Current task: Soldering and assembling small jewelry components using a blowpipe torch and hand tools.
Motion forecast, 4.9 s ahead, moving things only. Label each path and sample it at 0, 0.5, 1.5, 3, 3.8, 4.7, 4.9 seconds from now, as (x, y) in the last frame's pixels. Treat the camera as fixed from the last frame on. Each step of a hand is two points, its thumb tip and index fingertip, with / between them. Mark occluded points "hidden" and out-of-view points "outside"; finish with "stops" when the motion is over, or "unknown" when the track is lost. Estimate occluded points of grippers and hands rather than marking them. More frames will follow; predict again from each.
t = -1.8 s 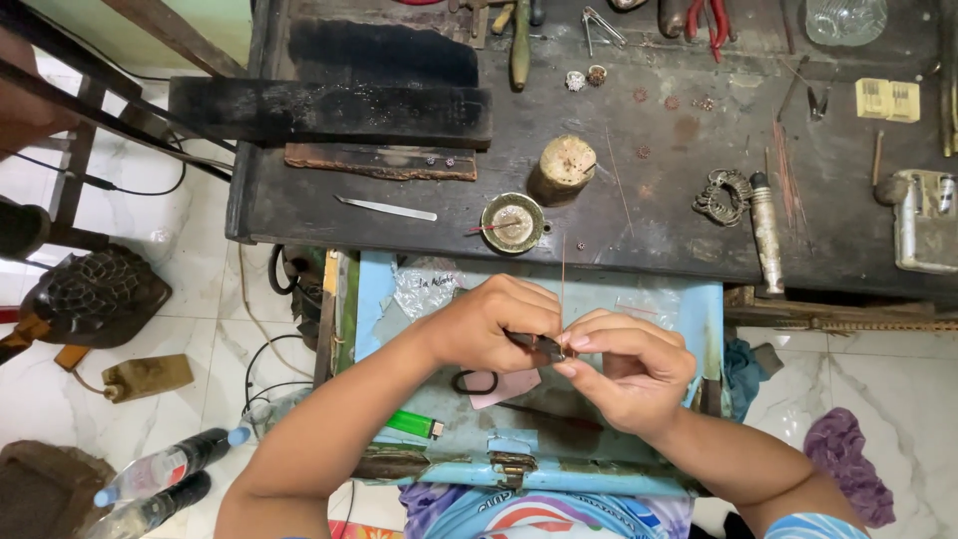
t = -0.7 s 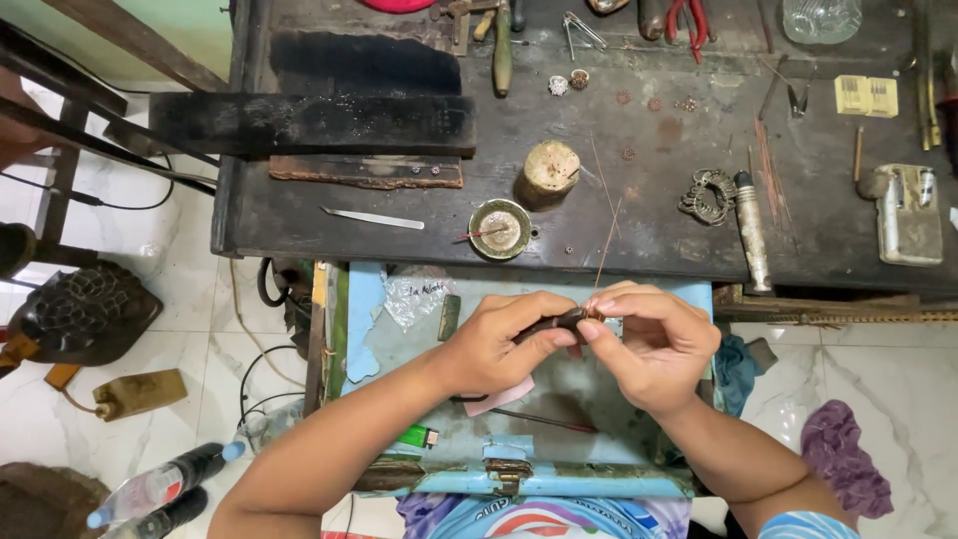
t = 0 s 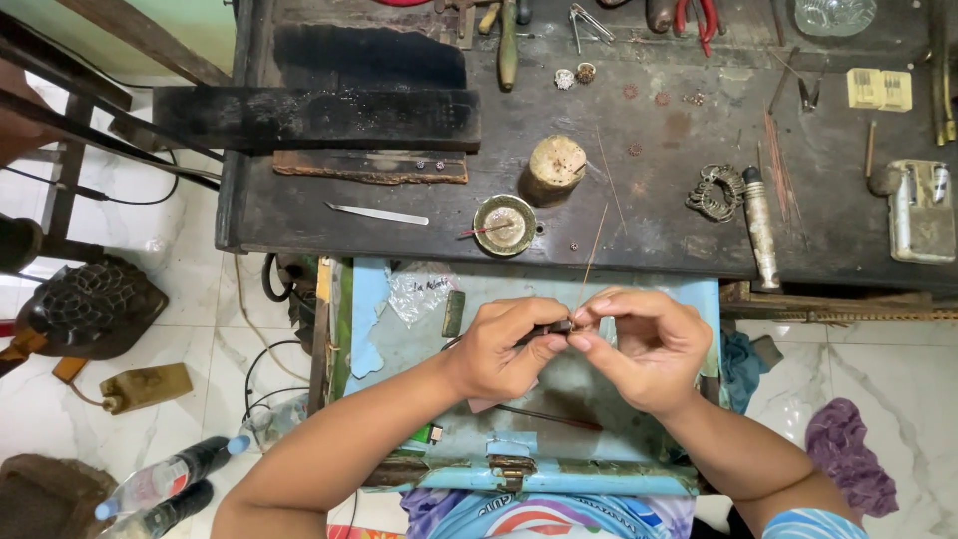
small pliers with worn reddish handles: (545, 329) (546, 340) (543, 336) (567, 352) (564, 410) stops
dark metal shears with loop handles: (454, 344) (454, 344) (454, 344) (454, 344) (544, 346) (568, 326) (566, 328)
thin copper wire: (593, 255) (587, 271) (570, 267) (608, 207) (613, 219) (575, 244) (573, 245)
small gold-coloured ring: (576, 325) (571, 337) (565, 335) (618, 262) (663, 239) (625, 258) (623, 260)
left hand: (563, 326)/(572, 324) (558, 340)/(571, 344) (561, 343)/(574, 343) (567, 378)/(565, 360) (508, 398)/(499, 387) (544, 376)/(526, 373) (542, 377)/(526, 374)
right hand: (573, 338)/(596, 312) (568, 346)/(582, 335) (564, 344)/(579, 325) (623, 268)/(631, 249) (668, 247)/(681, 237) (629, 266)/(640, 256) (629, 266)/(638, 256)

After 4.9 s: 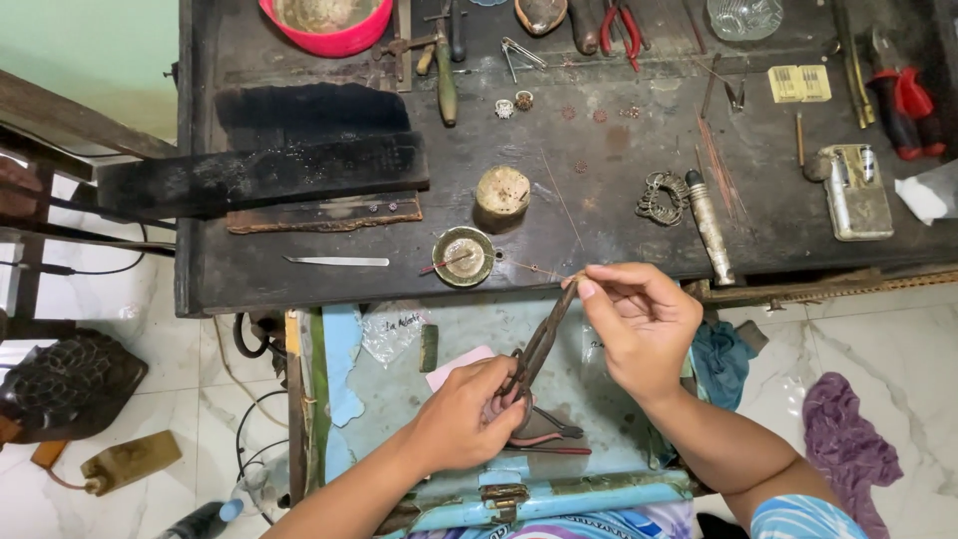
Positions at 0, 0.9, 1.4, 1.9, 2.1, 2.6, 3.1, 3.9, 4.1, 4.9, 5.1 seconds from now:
dark metal shears with loop handles: (537, 350) (549, 367) (515, 365) (506, 360) (505, 358) (503, 358) (532, 350) hidden hidden hidden hidden
thin copper wire: (531, 269) (564, 215) (557, 237) stops
small gold-coloured ring: (579, 279) (606, 229) (608, 230) hidden hidden hidden (536, 324) (527, 329) (526, 330) (523, 336) (522, 337)
left hand: (521, 403)/(505, 402) (528, 411)/(501, 411) (490, 398)/(471, 385) (474, 397)/(466, 380) (475, 397)/(465, 380) (477, 386)/(470, 375) (529, 336)/(535, 328) (520, 331)/(530, 329) stops
right hand: (585, 284)/(593, 273) (614, 230)/(626, 205) (617, 224)/(616, 205) (561, 313)/(585, 271) (558, 318)/(585, 276) (553, 325)/(576, 295) (543, 327)/(552, 322) (534, 336)/(542, 318) (534, 336)/(538, 324) (527, 335)/(531, 337) (524, 338)/(526, 336)

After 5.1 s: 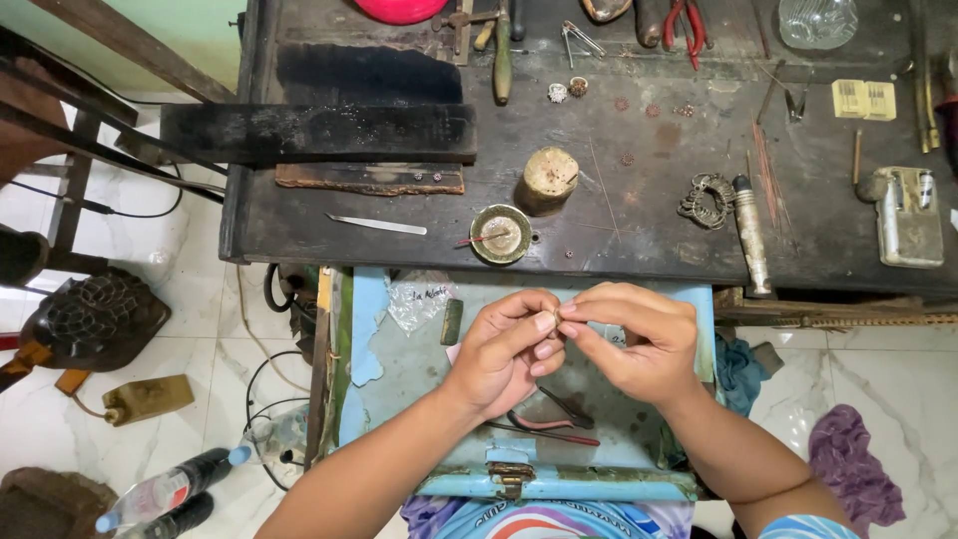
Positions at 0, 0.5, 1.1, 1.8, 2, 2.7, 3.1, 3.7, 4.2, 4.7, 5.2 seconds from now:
small gold-coloured ring: (555, 319) (554, 320) (559, 316) (558, 327) (558, 328) (546, 312) (546, 315) (547, 314) (530, 301) (543, 318) (551, 325)
tiny round metal setting: (569, 253) (569, 253) (569, 253) (569, 253) (569, 253) (569, 253) (569, 253) (569, 253) (569, 253) (557, 307) (561, 314)
left hand: (550, 320)/(557, 318) (546, 316)/(556, 320) (549, 322)/(555, 322) (547, 332)/(556, 343) (548, 332)/(558, 343) (539, 315)/(546, 319) (538, 315)/(549, 318) (539, 309)/(545, 310) (527, 299)/(534, 301) (538, 314)/(544, 319) (545, 326)/(551, 330)
right hand: (560, 319)/(563, 317) (556, 330)/(571, 304) (561, 322)/(569, 316) (563, 336)/(569, 332) (562, 336)/(569, 334) (561, 327)/(574, 310) (555, 331)/(573, 306) (552, 316)/(560, 301) (577, 261)/(571, 240) (559, 308)/(561, 296) (561, 316)/(564, 307)

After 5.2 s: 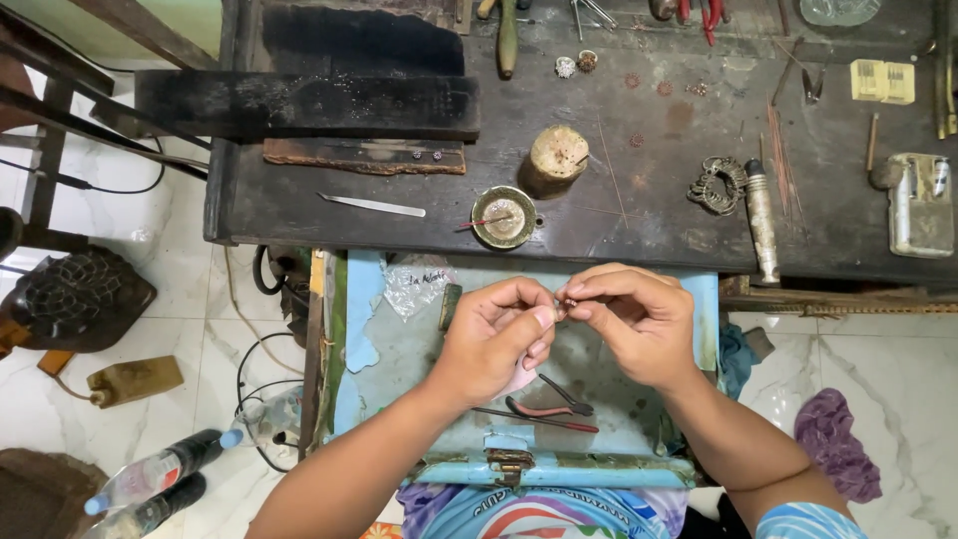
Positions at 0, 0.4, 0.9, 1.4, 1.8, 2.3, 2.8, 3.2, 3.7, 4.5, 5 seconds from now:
small gold-coloured ring: (557, 313) (557, 312) (559, 311) (562, 318) (564, 323) (565, 323) (573, 323) stops
tiny round metal setting: (569, 302) (566, 307) (563, 311) (566, 318) (568, 323) (567, 323) (574, 322) stops
left hand: (551, 314)/(556, 318) (552, 316)/(558, 318) (552, 317)/(558, 320) (553, 322)/(555, 324) (555, 327)/(556, 327) (557, 325)/(557, 324) (568, 332)/(563, 312) stops
right hand: (568, 305)/(571, 295) (566, 309)/(573, 301) (562, 314)/(568, 309) (566, 319)/(571, 317) (571, 325)/(579, 330) (571, 323)/(581, 332) (575, 320)/(583, 318) (574, 326)/(579, 323) stops

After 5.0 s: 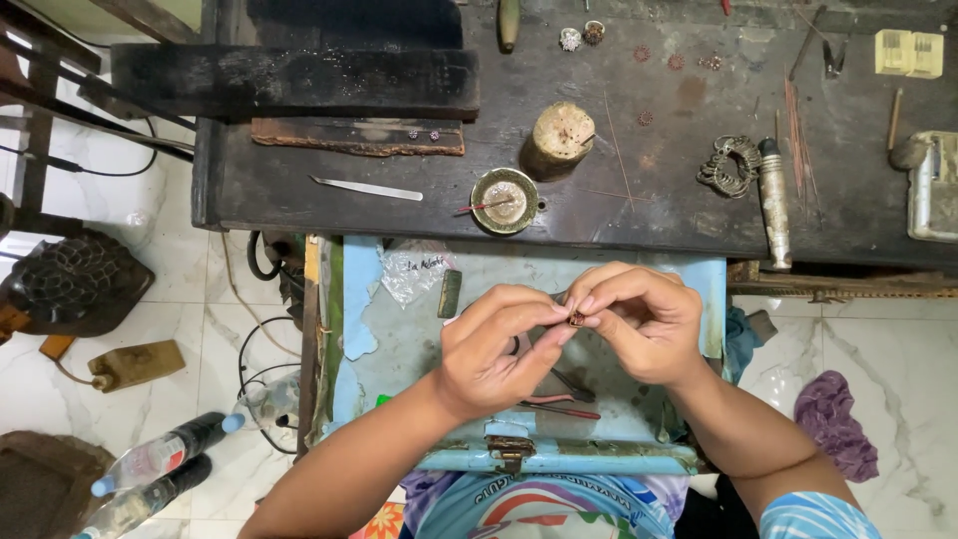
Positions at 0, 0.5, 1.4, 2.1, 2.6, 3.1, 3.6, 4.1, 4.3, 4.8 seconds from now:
small gold-coloured ring: (576, 319) (575, 316) (575, 312) (571, 305) (567, 310) (568, 310) (564, 303) stops
tiny round metal setting: (578, 319) (575, 316) hidden (572, 305) (570, 303) (569, 301) (567, 300) stops
left hand: (571, 319)/(567, 312) (564, 314)/(565, 315) (562, 311)/(565, 314) (559, 313)/(557, 312) (556, 310)/(555, 309) (555, 309)/(557, 308) (555, 305)/(561, 308) (548, 302)/(563, 299) (545, 303)/(560, 299) (545, 298)/(550, 301)
right hand: (580, 315)/(585, 315) (577, 316)/(580, 309) (578, 318)/(580, 304) (577, 309)/(579, 304) (568, 316)/(577, 312) (566, 314)/(575, 311) (564, 311)/(574, 296) (560, 312)/(575, 288) (558, 311)/(574, 287) (564, 306)/(575, 300)

